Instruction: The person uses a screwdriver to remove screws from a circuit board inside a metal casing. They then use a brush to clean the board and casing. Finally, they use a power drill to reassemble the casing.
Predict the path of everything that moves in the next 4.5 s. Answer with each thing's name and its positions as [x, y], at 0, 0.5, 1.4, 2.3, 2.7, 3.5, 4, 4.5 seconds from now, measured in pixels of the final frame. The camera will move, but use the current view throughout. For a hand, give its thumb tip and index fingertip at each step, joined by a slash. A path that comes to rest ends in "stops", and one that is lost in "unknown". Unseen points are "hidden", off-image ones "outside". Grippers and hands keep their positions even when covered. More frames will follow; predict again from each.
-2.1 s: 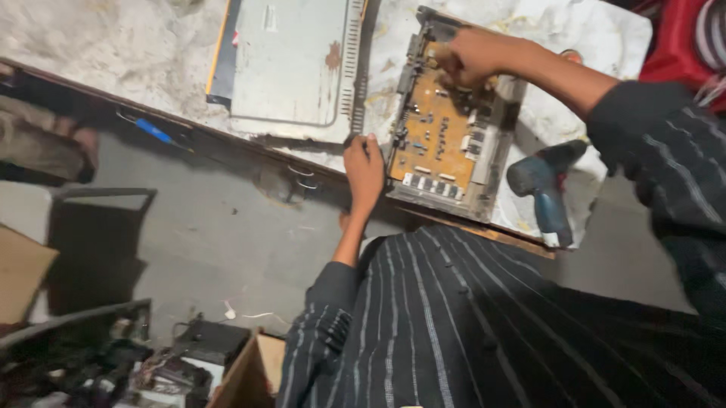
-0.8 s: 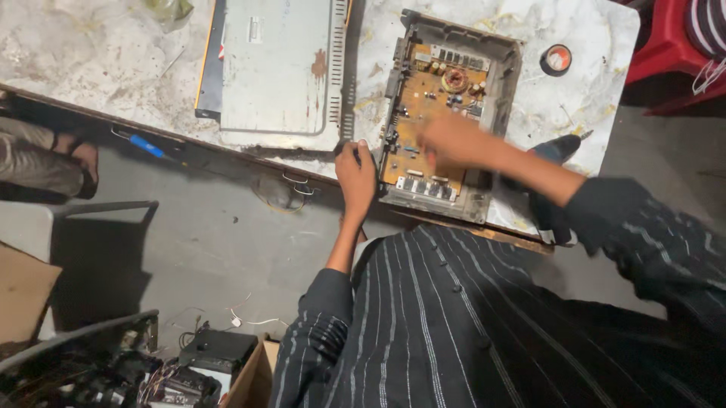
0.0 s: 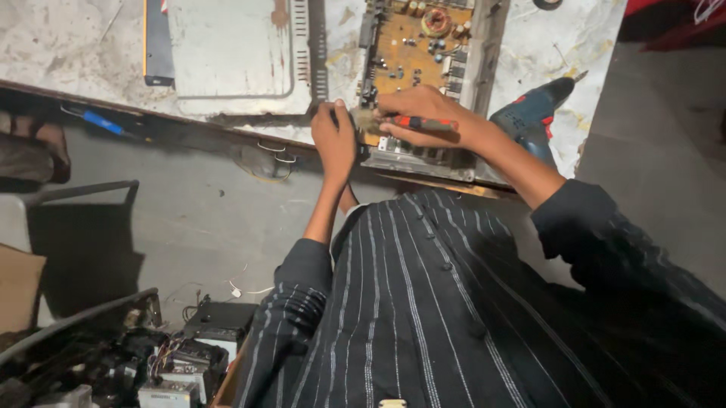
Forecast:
red-handled paint brush: [406, 121] [414, 147] [403, 126] [411, 82] [422, 61] [412, 85] [461, 53] [460, 64]
left hand: [339, 104]/[339, 111] [349, 95]/[348, 103] [339, 83]/[341, 94] [340, 83]/[341, 94] [340, 83]/[341, 96] [342, 83]/[343, 94] [343, 83]/[344, 96] [351, 89]/[343, 91]
right hand: [398, 135]/[399, 123] [420, 148]/[425, 150] [415, 133]/[405, 126] [414, 110]/[423, 95] [413, 87]/[423, 79] [405, 94]/[404, 83] [434, 77]/[442, 67] [436, 67]/[441, 68]

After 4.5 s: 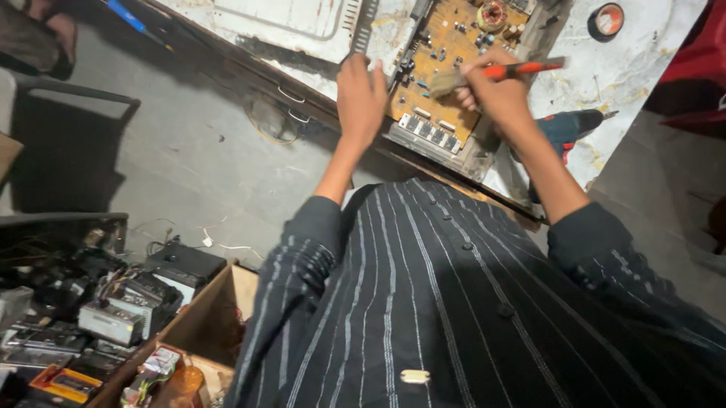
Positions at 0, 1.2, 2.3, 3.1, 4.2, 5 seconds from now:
red-handled paint brush: [495, 73] [559, 131] [495, 12] outside outside [554, 79]
left hand: [383, 65]/[374, 65] [408, 100]/[401, 103] [396, 95]/[382, 89] [399, 109]/[386, 105] [394, 109]/[382, 104] [393, 97]/[382, 95]
right hand: [471, 68]/[476, 71] [540, 113]/[541, 119] [458, 16]/[464, 22] outside outside [526, 82]/[532, 93]

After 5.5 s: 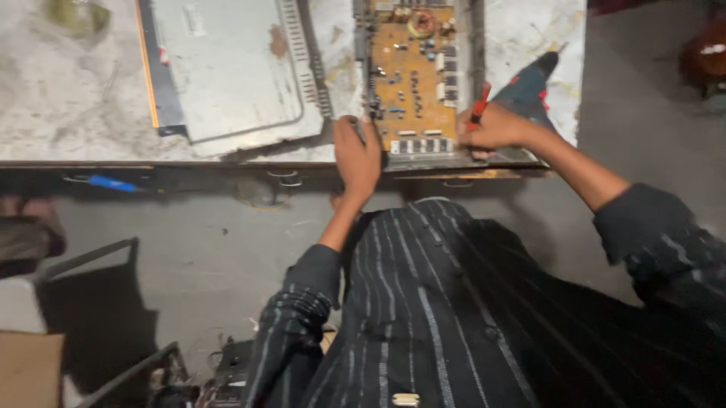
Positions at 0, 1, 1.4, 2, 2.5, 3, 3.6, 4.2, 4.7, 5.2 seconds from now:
red-handled paint brush: [476, 113] [463, 105] [443, 88] [415, 95] [389, 50] [383, 87] [426, 86] [412, 79] [561, 37] [424, 61]
light gray vented metal cover: [234, 54] [234, 54] [234, 54] [234, 54] [234, 54] [234, 54] [237, 35] outside [373, 27] [396, 74]
left hand: [365, 119]/[356, 121] [338, 146]/[350, 149] [376, 185]/[376, 178] [359, 234]/[354, 238] [332, 150]/[325, 149] [326, 151]/[316, 149] [316, 122]/[314, 116] outside [220, 30]/[237, 60] [278, 48]/[290, 64]
right hand: [468, 123]/[477, 125] [451, 116]/[452, 119] [424, 109]/[430, 114] [392, 96]/[402, 99] [374, 59]/[377, 53] [382, 106]/[379, 101] [408, 95]/[411, 87] [393, 83]/[396, 74] [520, 42]/[517, 36] [410, 71]/[405, 68]

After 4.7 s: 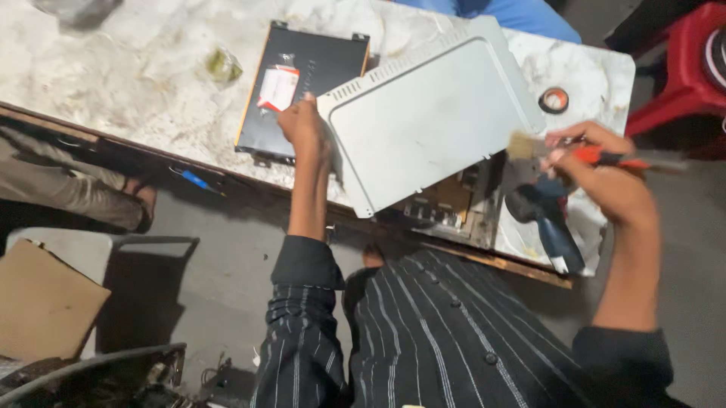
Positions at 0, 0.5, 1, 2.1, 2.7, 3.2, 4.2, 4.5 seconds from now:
red-handled paint brush: [590, 155] [460, 150] [478, 100] [503, 171] [692, 146] [517, 138] [392, 132] [349, 142]
light gray vented metal cover: [425, 116] [434, 154] [441, 163] [440, 157] [447, 141] [390, 104] [363, 158] [371, 156]
left hand: [308, 95]/[313, 117] [345, 115]/[351, 128] [357, 118]/[363, 126] [347, 137]/[345, 140] [325, 104]/[305, 104] unknown
right hand: [549, 152]/[549, 146] [445, 154]/[442, 151] [464, 106]/[464, 104] [488, 181]/[485, 184] [665, 136]/[663, 137] [487, 130]/[483, 125] [382, 127]/[383, 130] [343, 156]/[346, 154]

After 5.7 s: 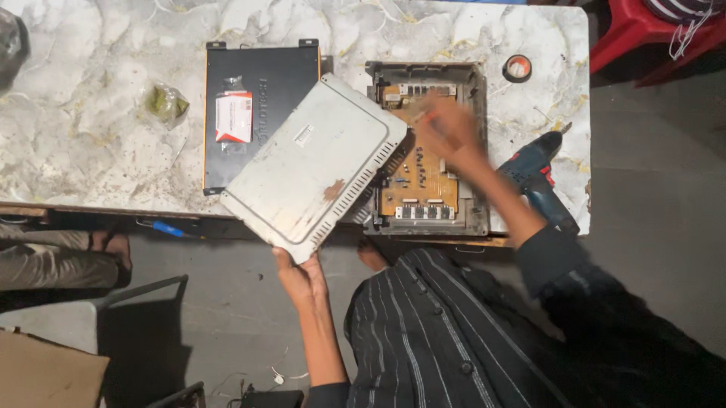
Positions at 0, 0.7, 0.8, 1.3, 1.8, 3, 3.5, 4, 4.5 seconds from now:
red-handled paint brush: [431, 119] [477, 31] [482, 33] [488, 37] [422, 60] [386, 108] [413, 204] [478, 185] [443, 182]
light gray vented metal cover: [315, 165] [246, 152] stops
left hand: [277, 247]/[281, 229] [252, 257]/[269, 235] [258, 271]/[277, 250] [326, 237]/[338, 234] [339, 225]/[349, 223] [332, 250]/[341, 245] [338, 210]/[346, 213] [349, 219]/[351, 222] [345, 212]/[342, 214]
right hand: [419, 112]/[414, 112] [458, 37]/[465, 41] [467, 41]/[477, 38] [474, 50]/[488, 45] [415, 60]/[424, 66] [391, 119]/[387, 107] [410, 199]/[416, 198] [459, 194]/[462, 195] [444, 199]/[452, 194]

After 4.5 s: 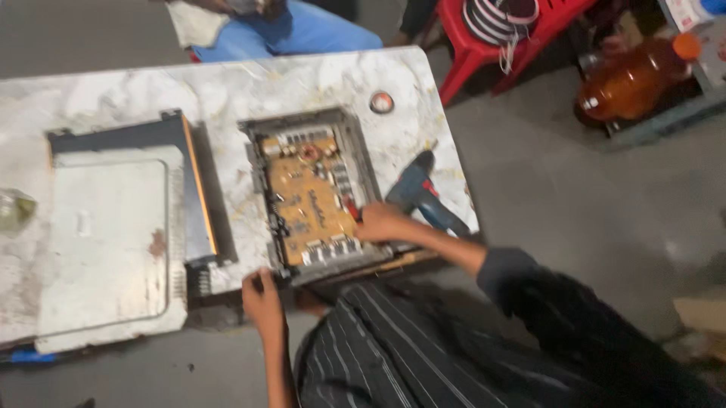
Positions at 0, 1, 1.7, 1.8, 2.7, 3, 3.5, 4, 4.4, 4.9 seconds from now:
red-handled paint brush: [354, 213] [375, 206] [400, 204] [402, 195] [385, 213] [399, 202] [395, 204] [350, 148] [353, 147] [338, 207]
left hand: [265, 268]/[264, 271] [296, 257]/[289, 264] [305, 254]/[296, 261] [305, 254]/[297, 262] [305, 253]/[297, 261] [305, 254]/[298, 262] [283, 271]/[280, 277] [254, 310]/[259, 315] [284, 316]/[288, 318] [281, 329]/[286, 328]
right hand: [359, 229]/[365, 222] [378, 223]/[386, 216] [395, 219]/[404, 217] [394, 222]/[404, 221] [383, 219]/[404, 210] [392, 211]/[407, 205] [385, 221]/[390, 218] [351, 145]/[352, 140] [347, 159]/[352, 154] [337, 235]/[339, 231]

